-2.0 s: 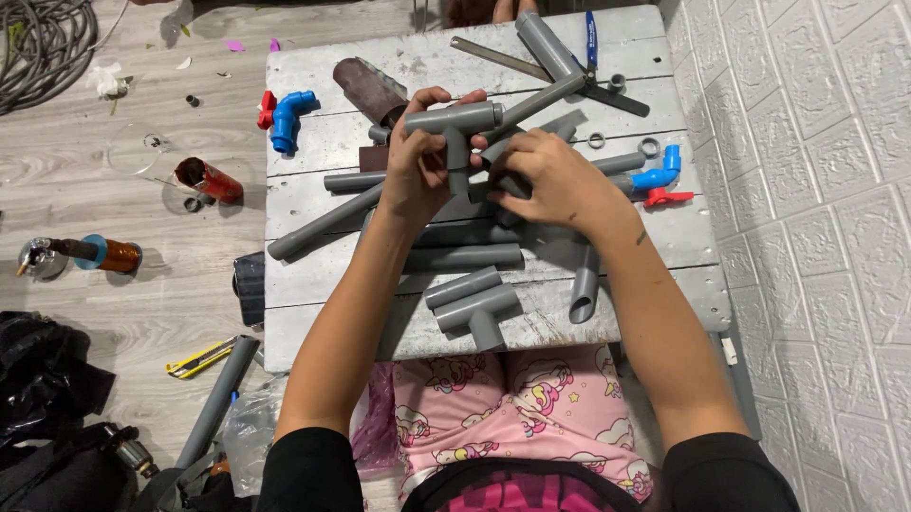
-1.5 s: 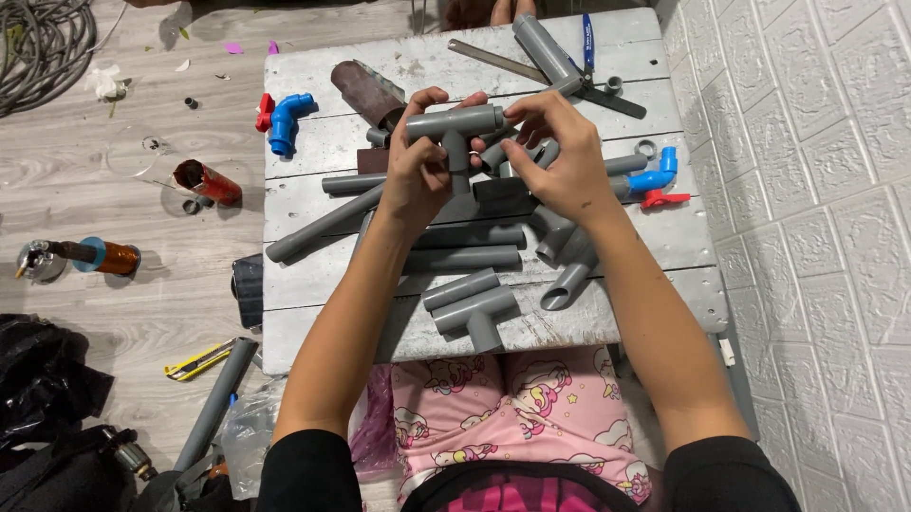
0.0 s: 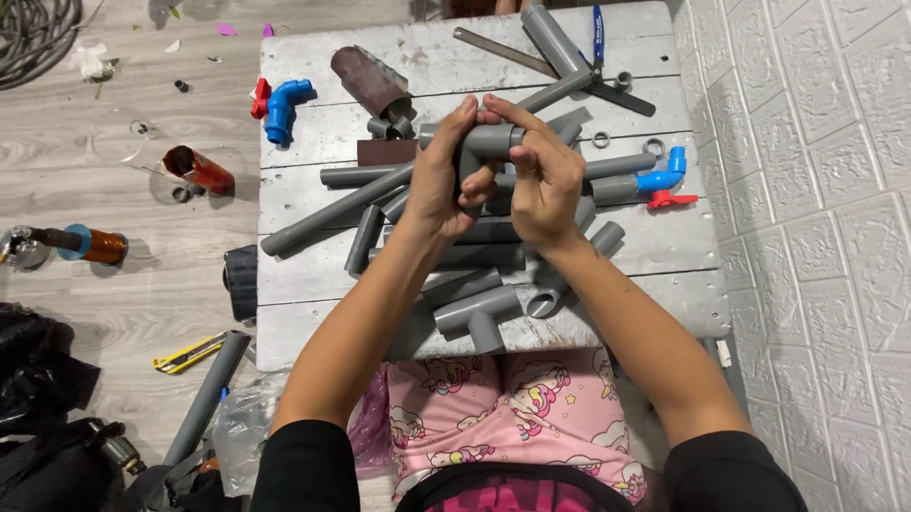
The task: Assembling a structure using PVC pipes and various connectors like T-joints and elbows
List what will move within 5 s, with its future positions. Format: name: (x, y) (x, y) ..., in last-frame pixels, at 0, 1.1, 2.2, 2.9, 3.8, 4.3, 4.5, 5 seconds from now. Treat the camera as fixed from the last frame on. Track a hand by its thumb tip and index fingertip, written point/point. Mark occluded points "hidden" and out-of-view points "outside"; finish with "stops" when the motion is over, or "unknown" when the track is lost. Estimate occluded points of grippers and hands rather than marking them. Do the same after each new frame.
gray PVC T-joint with short pipe inserts: (471, 145) (390, 114) (433, 185) (450, 208) (430, 175) (444, 181) (440, 168) (424, 160)
left hand: (464, 105)/(487, 122) (361, 85)/(392, 93) (474, 175)/(456, 172) (480, 187)/(459, 189) (448, 146)/(429, 165) (459, 168)/(434, 176) (451, 149)/(433, 164) (446, 155)/(424, 164)
right hand: (515, 150)/(492, 158) (470, 192)/(485, 208) (464, 201)/(476, 226) (465, 219)/(489, 221) (463, 189)/(482, 208) (476, 195)/(485, 208) (473, 192)/(481, 208) (465, 188)/(470, 196)

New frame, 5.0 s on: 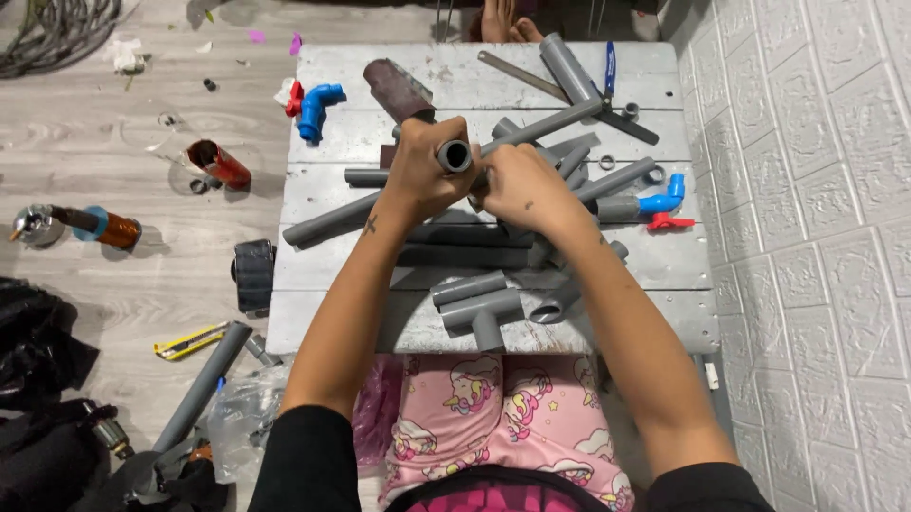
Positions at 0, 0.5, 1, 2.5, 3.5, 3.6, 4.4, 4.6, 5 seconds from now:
gray PVC T-joint with short pipe inserts: (455, 158) (515, 137) (527, 141) (666, 207) (749, 287) (753, 287) (548, 169) (528, 162) (515, 190)
left hand: (478, 155)/(456, 161) (513, 159)/(482, 111) (491, 151)/(502, 120) (526, 215)/(509, 220) (535, 205)/(508, 220) (551, 197)/(510, 217) (520, 155)/(562, 135) (479, 115)/(531, 134) (487, 129)/(526, 163)
right hand: (490, 189)/(495, 197) (520, 147)/(536, 124) (540, 153)/(516, 100) (635, 198)/(665, 208) (749, 259)/(741, 279) (752, 261)/(744, 279) (543, 163)/(552, 154) (496, 172)/(515, 165) (478, 225)/(506, 218)

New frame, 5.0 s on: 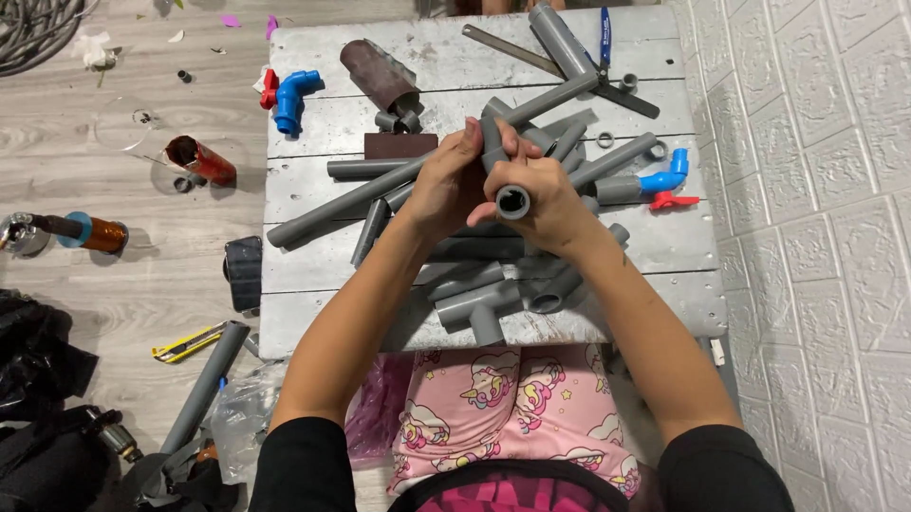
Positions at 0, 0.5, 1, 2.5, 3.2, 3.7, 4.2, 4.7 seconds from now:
gray PVC T-joint with short pipe inserts: (504, 178) (502, 114) (478, 115) (469, 147) (468, 144) (498, 152) (491, 172) (466, 144)
left hand: (471, 116)/(513, 149) (513, 138)/(510, 79) (485, 112)/(487, 87) (480, 117)/(478, 146) (486, 114)/(484, 139) (532, 162)/(509, 124) (520, 158)/(513, 159) (494, 121)/(493, 156)
right hand: (468, 216)/(496, 207) (500, 162)/(507, 66) (532, 134)/(535, 125) (481, 183)/(474, 165) (481, 183)/(485, 163) (547, 121)/(509, 145) (535, 130)/(543, 209) (524, 158)/(519, 207)

